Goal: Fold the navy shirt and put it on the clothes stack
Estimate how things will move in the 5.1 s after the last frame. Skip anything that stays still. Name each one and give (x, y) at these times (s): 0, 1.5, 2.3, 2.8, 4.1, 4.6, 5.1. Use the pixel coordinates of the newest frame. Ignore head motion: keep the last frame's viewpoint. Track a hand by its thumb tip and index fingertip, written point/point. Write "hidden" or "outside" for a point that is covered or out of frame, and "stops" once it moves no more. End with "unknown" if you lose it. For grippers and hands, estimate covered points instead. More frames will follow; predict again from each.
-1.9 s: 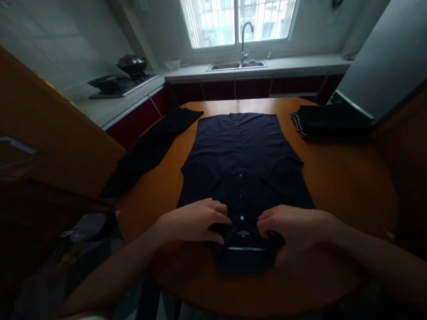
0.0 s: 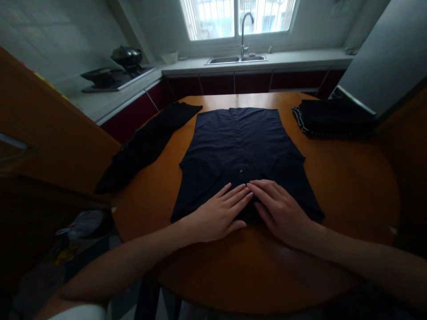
navy button-up shirt: (242, 163) (242, 170) (242, 169) (242, 168) (244, 182) (242, 186) (237, 166)
left hand: (246, 226)/(255, 197) (246, 253)/(252, 215) (210, 237)/(213, 209) (196, 224)/(223, 213) (185, 242)/(202, 233) (190, 213)/(190, 216) (204, 166)/(200, 168)
right hand: (259, 203)/(247, 188) (251, 235)/(246, 205) (283, 236)/(283, 208) (290, 218)/(259, 205) (320, 242)/(297, 237) (307, 199)/(296, 194) (268, 158)/(273, 159)

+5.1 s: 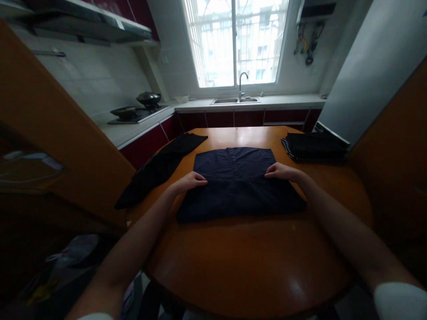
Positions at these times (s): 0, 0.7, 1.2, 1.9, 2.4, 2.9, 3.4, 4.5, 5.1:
navy button-up shirt: (238, 185) (237, 182) (238, 179) (238, 183) (238, 182) (238, 182) (238, 179) (239, 182) (238, 195)
left hand: (210, 184)/(206, 187) (207, 177)/(207, 175) (241, 193)/(242, 180) (201, 179)/(200, 178) (204, 181)/(202, 180) (202, 176)/(201, 176) (242, 197)/(244, 184) (180, 216)/(197, 208) (204, 181)/(205, 179)
right hand: (263, 178)/(267, 179) (266, 173)/(267, 174) (241, 190)/(239, 178) (275, 171)/(273, 170) (272, 174)/(275, 175) (272, 169)/(273, 170) (242, 196)/(239, 183) (299, 206)/(289, 206) (269, 177)/(270, 179)

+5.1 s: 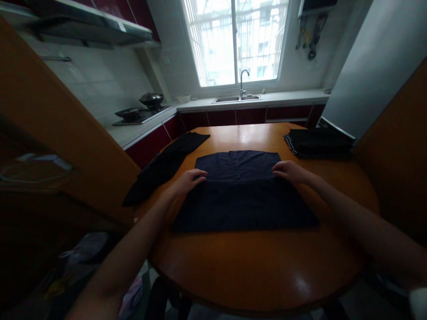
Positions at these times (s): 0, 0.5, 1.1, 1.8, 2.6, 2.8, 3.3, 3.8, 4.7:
left hand: (207, 178)/(207, 177) (210, 183)/(206, 185) (216, 183)/(218, 174) (220, 195)/(216, 181) (216, 200)/(216, 185) (204, 179)/(201, 172) (199, 159)/(198, 156) (199, 158)/(197, 157) (186, 174)/(186, 174)
right hand: (272, 173)/(273, 175) (272, 180)/(275, 182) (270, 171)/(268, 169) (265, 190)/(267, 176) (274, 182)/(273, 172) (280, 167)/(280, 163) (274, 153)/(278, 153) (276, 150)/(277, 151) (291, 169)/(289, 169)

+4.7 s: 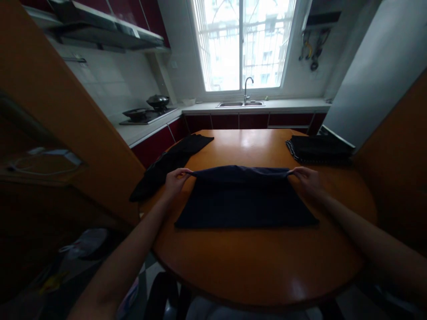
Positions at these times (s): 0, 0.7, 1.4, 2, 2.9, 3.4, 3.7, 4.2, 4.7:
left hand: (191, 174)/(192, 173) (175, 180)/(174, 178) (181, 212)/(183, 211) (210, 213)/(224, 207) (233, 212)/(233, 213) (206, 195)/(207, 189) (191, 208)/(191, 199) (186, 175)/(190, 168) unknown
right hand: (292, 173)/(291, 173) (316, 171)/(314, 171) (311, 198)/(305, 198) (281, 211)/(264, 205) (261, 214)/(258, 215) (279, 194)/(276, 196) (299, 198)/(298, 192) (302, 168)/(296, 163) (276, 156)/(275, 151)

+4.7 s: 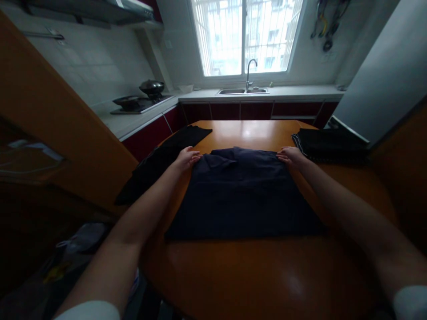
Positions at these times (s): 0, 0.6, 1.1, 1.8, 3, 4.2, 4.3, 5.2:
navy button-up shirt: (242, 193) (242, 194) (241, 197) (242, 194) (243, 192) (242, 192) (243, 194) (242, 212)
right hand: (281, 152)/(280, 147) (255, 163)/(247, 164) (248, 157)/(246, 150) (270, 161)/(267, 155) (281, 176)/(282, 178) (293, 224)/(285, 199) (302, 231)/(291, 204) (333, 197)/(327, 194)

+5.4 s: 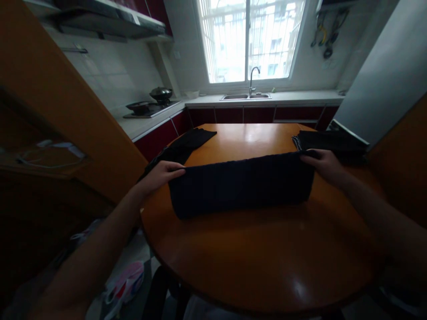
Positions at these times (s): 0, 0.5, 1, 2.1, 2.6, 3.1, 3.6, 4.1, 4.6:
left hand: (187, 173)/(188, 173) (201, 167)/(199, 168) (239, 184)/(239, 173) (222, 170)/(219, 163) (255, 198)/(254, 181) (251, 186)/(251, 176) (219, 168)/(218, 161) (217, 166)/(214, 157) (241, 185)/(240, 173)
right hand: (299, 158)/(298, 159) (278, 161)/(279, 160) (243, 182)/(243, 172) (268, 166)/(272, 159) (256, 176)/(253, 168) (255, 177)/(257, 168) (259, 172)/(261, 164) (272, 165)/(274, 157) (247, 185)/(247, 175)

